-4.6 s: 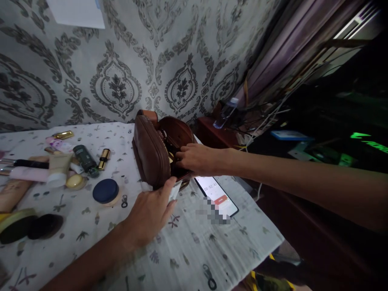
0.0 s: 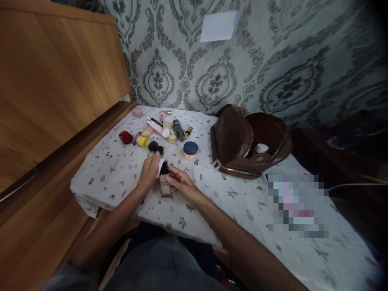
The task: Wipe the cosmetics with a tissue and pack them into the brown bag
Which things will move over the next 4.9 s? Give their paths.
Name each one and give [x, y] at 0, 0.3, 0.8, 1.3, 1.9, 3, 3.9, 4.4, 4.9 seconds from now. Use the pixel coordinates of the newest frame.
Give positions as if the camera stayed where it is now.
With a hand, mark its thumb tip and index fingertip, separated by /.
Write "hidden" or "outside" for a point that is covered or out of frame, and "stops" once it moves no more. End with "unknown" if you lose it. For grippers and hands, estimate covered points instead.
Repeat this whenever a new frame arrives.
white tissue: [160, 165] [167, 160] [162, 164] [172, 166] [185, 180] [174, 161] [180, 169] [175, 159] [185, 174]
foundation bottle with black cap: [165, 181] [167, 182] [171, 175] [178, 171] [177, 165] [181, 173] [185, 171] [182, 172] [188, 167]
left hand: [159, 150]/[164, 162] [168, 162]/[172, 155] [162, 153]/[169, 157] [173, 172]/[173, 158] [182, 183]/[190, 178] [175, 162]/[176, 156] [181, 173]/[183, 170] [177, 159]/[177, 156] [186, 177]/[186, 174]
right hand: [166, 177]/[159, 172] [169, 172]/[164, 167] [172, 167]/[167, 169] [177, 163]/[178, 160] [182, 158]/[179, 166] [180, 159]/[176, 162] [185, 157]/[181, 160] [183, 157]/[178, 163] [189, 156]/[182, 158]

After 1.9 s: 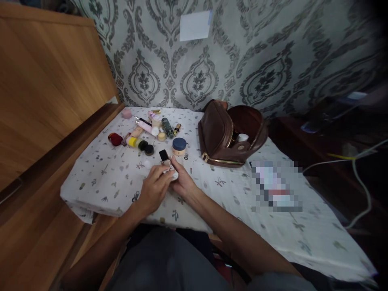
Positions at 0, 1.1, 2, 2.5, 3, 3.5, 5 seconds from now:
white tissue: [173, 174] [161, 157] [168, 164] [162, 155] [172, 168] [168, 168] hidden
foundation bottle with black cap: [166, 161] [170, 168] [174, 166] [171, 167] [176, 161] [174, 159] [275, 113]
left hand: [170, 177]/[177, 171] [162, 158]/[164, 152] [169, 168]/[170, 165] [164, 155]/[164, 152] [174, 171]/[174, 168] [178, 170]/[175, 166] [247, 161]/[256, 149]
right hand: [170, 154]/[168, 162] [168, 155]/[165, 159] [172, 152]/[169, 156] [171, 153]/[167, 159] [176, 152]/[169, 154] [184, 149]/[165, 157] [267, 116]/[276, 111]

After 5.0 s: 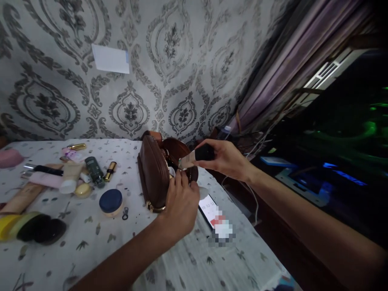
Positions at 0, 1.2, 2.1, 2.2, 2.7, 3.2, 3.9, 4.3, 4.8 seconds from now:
white tissue: hidden [179, 176] [179, 179] [178, 178] [180, 185] [184, 196] [184, 198] [183, 197] [180, 196]
small white-capped bottle: [172, 172] hidden hidden hidden hidden [184, 177] hidden hidden hidden
foundation bottle with black cap: [195, 157] [182, 165] [183, 166] [182, 166] hidden hidden hidden hidden hidden
left hand: [186, 204]/[190, 188] [193, 209]/[194, 189] [194, 204]/[194, 190] [193, 201]/[192, 188] [195, 204]/[194, 193] [206, 213]/[199, 201] [203, 218]/[197, 205] [201, 220]/[197, 209] [196, 215]/[195, 208]
right hand: [191, 162]/[195, 154] [185, 169]/[179, 162] [187, 165]/[184, 164] [186, 164]/[184, 164] [179, 172]/[175, 181] [185, 177]/[181, 180] [183, 176]/[183, 179] [189, 191]/[192, 191] [187, 188]/[191, 191]

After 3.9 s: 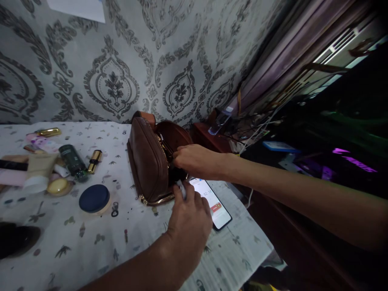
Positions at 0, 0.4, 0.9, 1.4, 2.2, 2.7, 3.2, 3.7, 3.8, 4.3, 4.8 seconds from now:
white tissue: [182, 190] [181, 189] [177, 188] [177, 188] [130, 278] [106, 229] [106, 244] [108, 241] [109, 241] [111, 240] [106, 230]
left hand: [203, 211]/[197, 197] [201, 214]/[197, 201] [195, 209]/[194, 201] [188, 213]/[193, 201] [128, 284]/[130, 284] [111, 224]/[117, 227] [119, 241]/[113, 246] [122, 237]/[116, 243] [121, 238]/[115, 245] [121, 241]/[115, 245] [112, 238]/[113, 206]
right hand: [181, 166]/[181, 170] [188, 184]/[191, 183] [186, 181]/[191, 183] [183, 181]/[172, 171] [183, 243]/[152, 237] outside outside outside outside unknown

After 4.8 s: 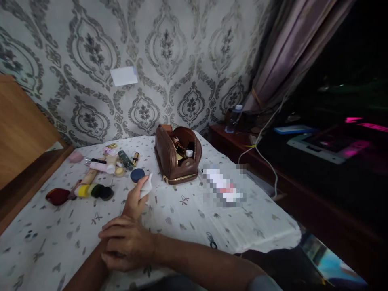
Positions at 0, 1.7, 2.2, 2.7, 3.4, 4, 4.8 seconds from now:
white tissue: [146, 188] [124, 184] [126, 186] [123, 184] [119, 181] hidden hidden
round jar with navy lid: [138, 176] [132, 178] [132, 175] [131, 180] [131, 183] [132, 188] [136, 193]
left hand: [150, 191]/[149, 176] [129, 167]/[130, 168] [127, 168]/[128, 169] unknown
right hand: [99, 258]/[107, 253] [127, 187]/[132, 171] [126, 186]/[132, 166] [123, 190]/[127, 170] [124, 192]/[128, 175] [125, 199]/[129, 178] [129, 203]/[133, 186]

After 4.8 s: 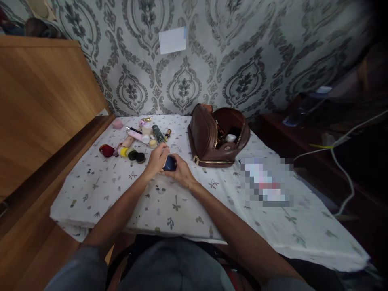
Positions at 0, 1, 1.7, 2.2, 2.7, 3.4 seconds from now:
white tissue: hidden hidden hidden [149, 171] [159, 169] [171, 167]
round jar with navy lid: [169, 164] [163, 168] [161, 171] [158, 172] [162, 161] [177, 155]
left hand: [169, 148]/[169, 152] [160, 154]/[161, 158] [161, 153]/[162, 156] [161, 157]/[164, 157] [156, 145]/[159, 150] [164, 147]/[170, 150]
right hand: [162, 171]/[166, 158] [159, 177]/[163, 159] [159, 181]/[162, 159] [160, 179]/[159, 169] [168, 157]/[164, 160] [178, 151]/[170, 150]

